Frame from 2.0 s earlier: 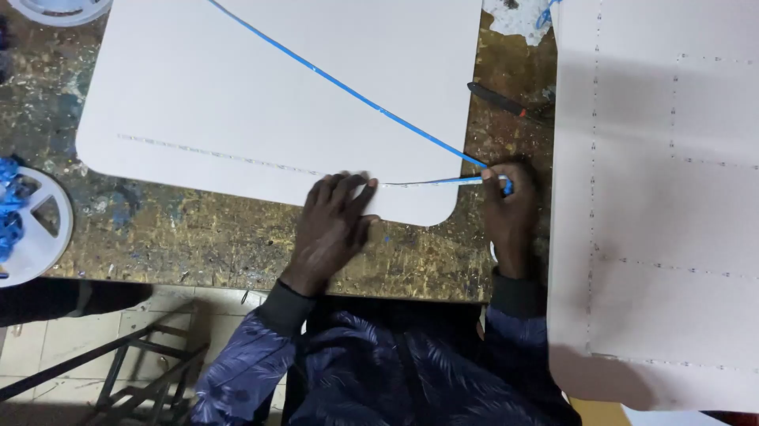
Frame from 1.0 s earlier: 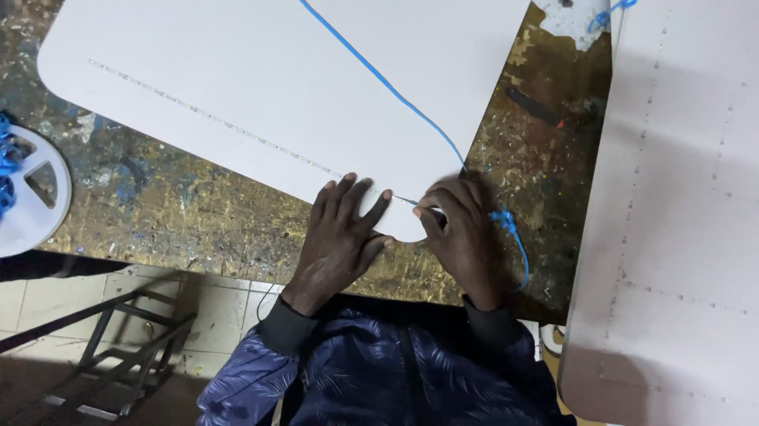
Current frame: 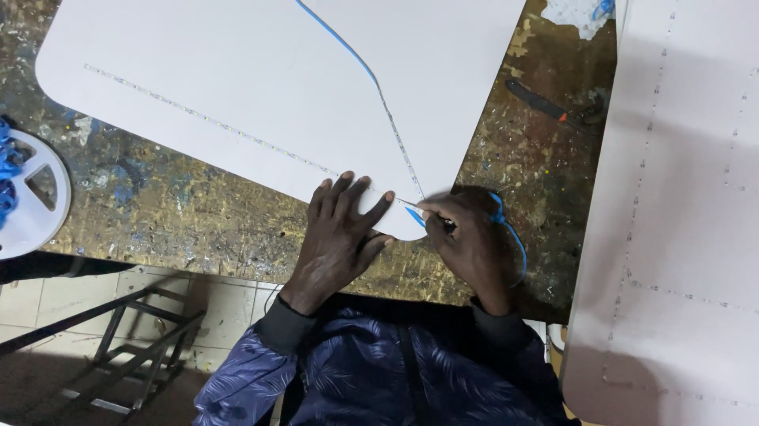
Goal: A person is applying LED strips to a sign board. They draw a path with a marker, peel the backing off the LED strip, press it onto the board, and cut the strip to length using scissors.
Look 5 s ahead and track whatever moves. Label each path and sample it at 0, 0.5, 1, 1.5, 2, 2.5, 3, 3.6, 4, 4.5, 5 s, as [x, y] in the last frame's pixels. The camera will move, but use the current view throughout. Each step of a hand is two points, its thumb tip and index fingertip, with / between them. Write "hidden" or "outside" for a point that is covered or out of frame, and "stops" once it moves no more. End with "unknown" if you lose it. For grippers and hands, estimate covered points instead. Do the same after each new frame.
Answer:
LED strip with blue backing: [391, 121] [388, 118] [387, 117] [388, 110] [386, 107] [383, 107] [386, 108] [384, 104] [383, 103] [348, 106] [336, 114]
curled blue backing ribbon: [498, 213] [539, 189] [521, 177] [521, 177] [521, 177] [521, 177] [521, 177] [614, 136] [508, 138] stops
left hand: [397, 240]/[393, 194] [404, 243]/[395, 198] [392, 209]/[402, 203] [393, 204]/[403, 204] [394, 200]/[399, 198] [403, 205]/[401, 203] [407, 202]/[400, 205] [404, 201]/[399, 201] [402, 203]/[396, 205] [404, 204]/[398, 209] [395, 207]/[401, 206]
right hand: [428, 209]/[416, 197] [459, 193]/[457, 183] [416, 210]/[420, 210] [413, 193]/[413, 191] [411, 189]/[409, 188] [408, 188]/[407, 182] [423, 208]/[426, 201] [692, 79]/[687, 95] [426, 200]/[415, 185] [415, 194]/[414, 199] [408, 185]/[406, 180]

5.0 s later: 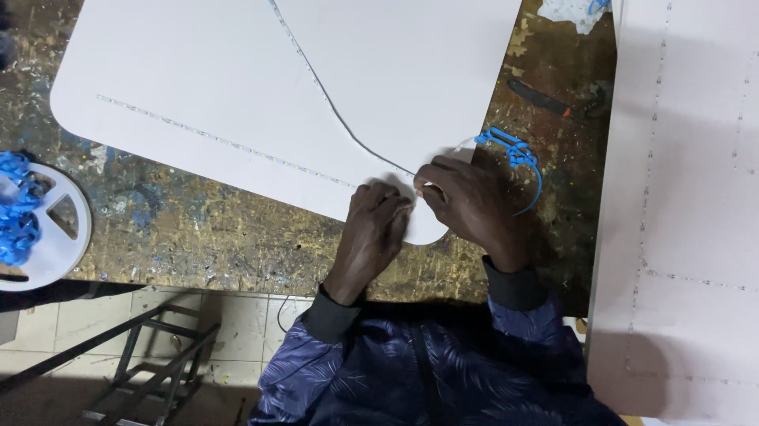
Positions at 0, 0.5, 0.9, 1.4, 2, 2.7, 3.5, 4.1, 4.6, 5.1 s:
LED strip with blue backing: [344, 125] [344, 125] [345, 122] [344, 125] [368, 111] [365, 108] [358, 104] [365, 114] [379, 116] [364, 115]
left hand: [407, 212]/[413, 211] [402, 214]/[415, 209] [399, 215]/[413, 213] [404, 216]/[415, 214] [417, 211]/[414, 212] [416, 213]/[413, 212] [406, 217]/[415, 214] [414, 214]/[416, 210] [421, 213]/[423, 196] [381, 206]/[357, 185]
right hand: [418, 190]/[417, 185] [421, 187]/[413, 188] [421, 188]/[407, 178] [425, 190]/[406, 152] [424, 193]/[422, 186] [429, 201]/[423, 188] [420, 195]/[416, 183] [432, 176]/[432, 167] [452, 182]/[439, 175] [482, 185]/[486, 167]

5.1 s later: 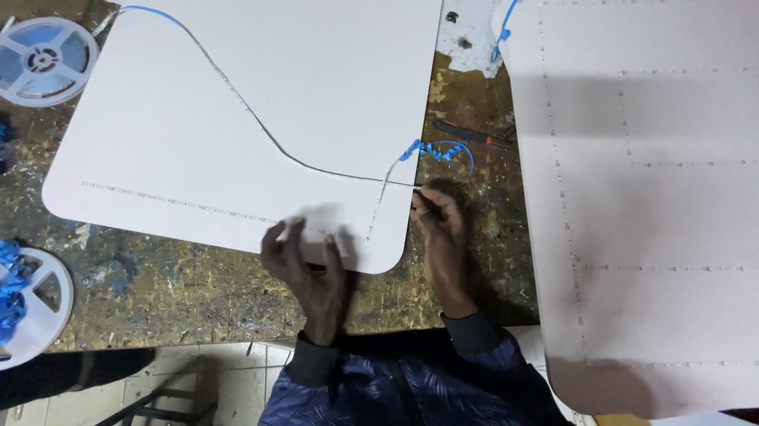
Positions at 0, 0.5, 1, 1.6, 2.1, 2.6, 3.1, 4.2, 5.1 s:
white rounded sign board: [249, 118] [252, 122] [263, 108] [476, 87] [469, 82] [475, 81] [466, 69] stops
LED strip with blue backing: [291, 160] [291, 160] [263, 163] [383, 154] [366, 150] [368, 147] [356, 152] [360, 168] [422, 28]
curled blue backing ribbon: [435, 149] [435, 149] [435, 149] [435, 149] [435, 149] [435, 149] [417, 216] [451, 137] [453, 87]
left hand: [330, 235]/[305, 220] [279, 263]/[277, 258] [340, 263]/[306, 232] [338, 230]/[346, 215] [378, 233]/[370, 207] [407, 238]/[386, 186] [395, 209]/[394, 188] [400, 168]/[404, 152] [432, 99]/[434, 99]
right hand: [420, 206]/[422, 191] [425, 195]/[428, 185] [369, 193]/[376, 170] [422, 235]/[442, 205] [399, 256]/[390, 246] [415, 255]/[412, 240] [408, 287]/[428, 222] [481, 170]/[481, 121] [399, 144]/[406, 154]

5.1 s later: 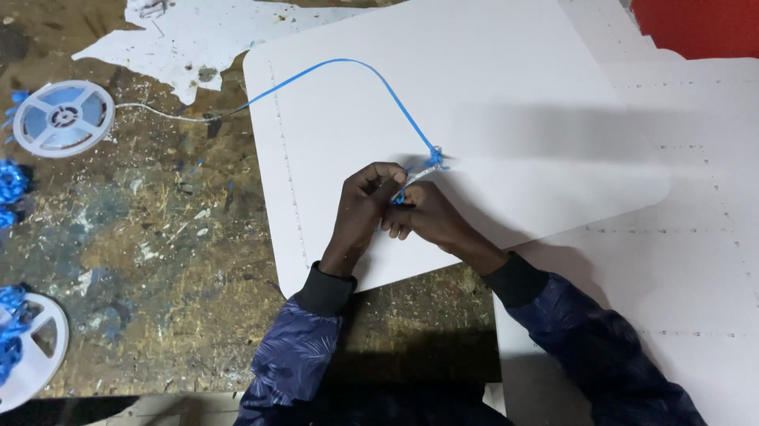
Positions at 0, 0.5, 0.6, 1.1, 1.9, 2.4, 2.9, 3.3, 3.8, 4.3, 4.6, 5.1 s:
LED strip with blue backing: [403, 109] [405, 106] [407, 109] [457, 132] [436, 131] stops
curled blue backing ribbon: [427, 163] [429, 170] [438, 176] [583, 159] [556, 201] stops
small blue backing scrap: hidden hidden hidden hidden [423, 201] [417, 206] [399, 203] hidden hidden hidden [249, 211] [249, 211]
left hand: [405, 178]/[408, 176] [395, 226]/[396, 225] [394, 223]/[392, 223] [407, 205]/[403, 202] [427, 207]/[425, 195] [413, 208]/[419, 203] [391, 200]/[394, 202] [276, 195]/[276, 186] [274, 208]/[267, 195] [250, 207]/[254, 202] [318, 228]/[316, 227] [330, 263]/[338, 257]
right hand: [377, 212]/[384, 219] [412, 214]/[416, 229] [436, 214]/[437, 227] [636, 136]/[665, 92] [452, 149]/[427, 157] [436, 159]/[418, 166] [428, 170]/[412, 176] [391, 203]/[388, 210] [360, 220]/[355, 224] [362, 222]/[358, 224] [371, 251]/[369, 237] [386, 245]/[390, 247]

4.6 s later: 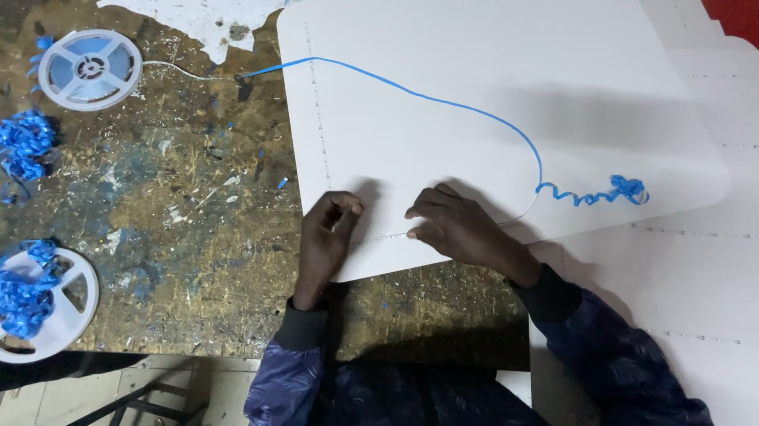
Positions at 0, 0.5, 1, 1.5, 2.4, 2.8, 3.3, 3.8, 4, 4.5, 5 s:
white rounded sign board: [492, 115] [492, 115] [492, 115] [492, 115] [492, 115] [492, 115] [468, 131] [433, 139] stops
LED strip with blue backing: [484, 114] [486, 115] [491, 118] [493, 118] [497, 119] [494, 118] [468, 126] [433, 150] [443, 160] [451, 165] [453, 166]
left hand: [360, 207]/[359, 205] [367, 242]/[376, 237] [360, 242]/[375, 239] [351, 239]/[369, 229] [378, 252]/[391, 241] [442, 273]/[425, 228] [393, 270]/[395, 230] [370, 265]/[352, 224] [370, 265]/[351, 222] [376, 265]/[357, 222] [433, 268]/[429, 228]
right hand: [412, 234]/[410, 219] [427, 228]/[430, 230] [440, 227]/[447, 226] [443, 227]/[449, 227] [441, 229]/[450, 228] [439, 227]/[449, 225] [438, 228]/[440, 227] [455, 230]/[459, 244] [467, 235]/[479, 244] [465, 236]/[483, 247] [465, 230]/[485, 247]

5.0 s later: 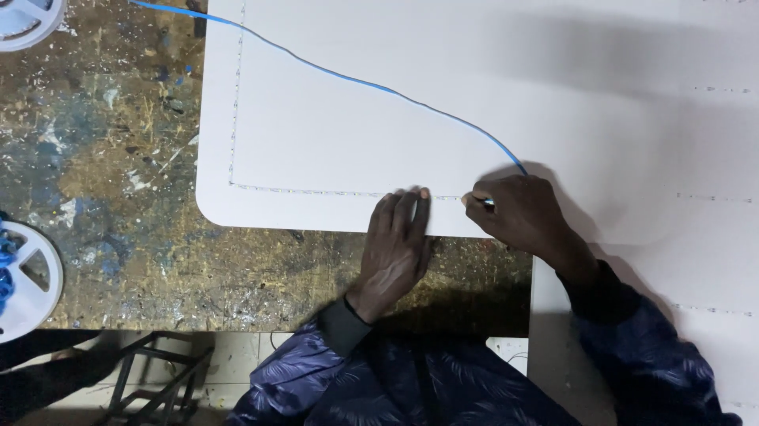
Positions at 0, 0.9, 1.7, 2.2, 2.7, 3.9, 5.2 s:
white rounded sign board: [439, 95] [405, 85] stops
LED strip with blue backing: [457, 117] [425, 148] [444, 136] [467, 141] [506, 127] [506, 102] [447, 138]
white reel wound with blue LED strip: [19, 14] [11, 4] [91, 30] [89, 54] [137, 309] [186, 334] [189, 317]
left hand: [432, 239]/[429, 195] [386, 220]/[393, 179] [375, 133]/[370, 130] [441, 150]/[434, 136] [358, 140]/[356, 136] [352, 187]/[354, 160] [182, 309]/[146, 266]
right hand: [469, 198]/[491, 217] [495, 197]/[495, 197] [501, 182]/[505, 153] [479, 148]/[476, 153] [559, 106]/[581, 67] [362, 191]/[353, 171] [249, 261]/[255, 252]

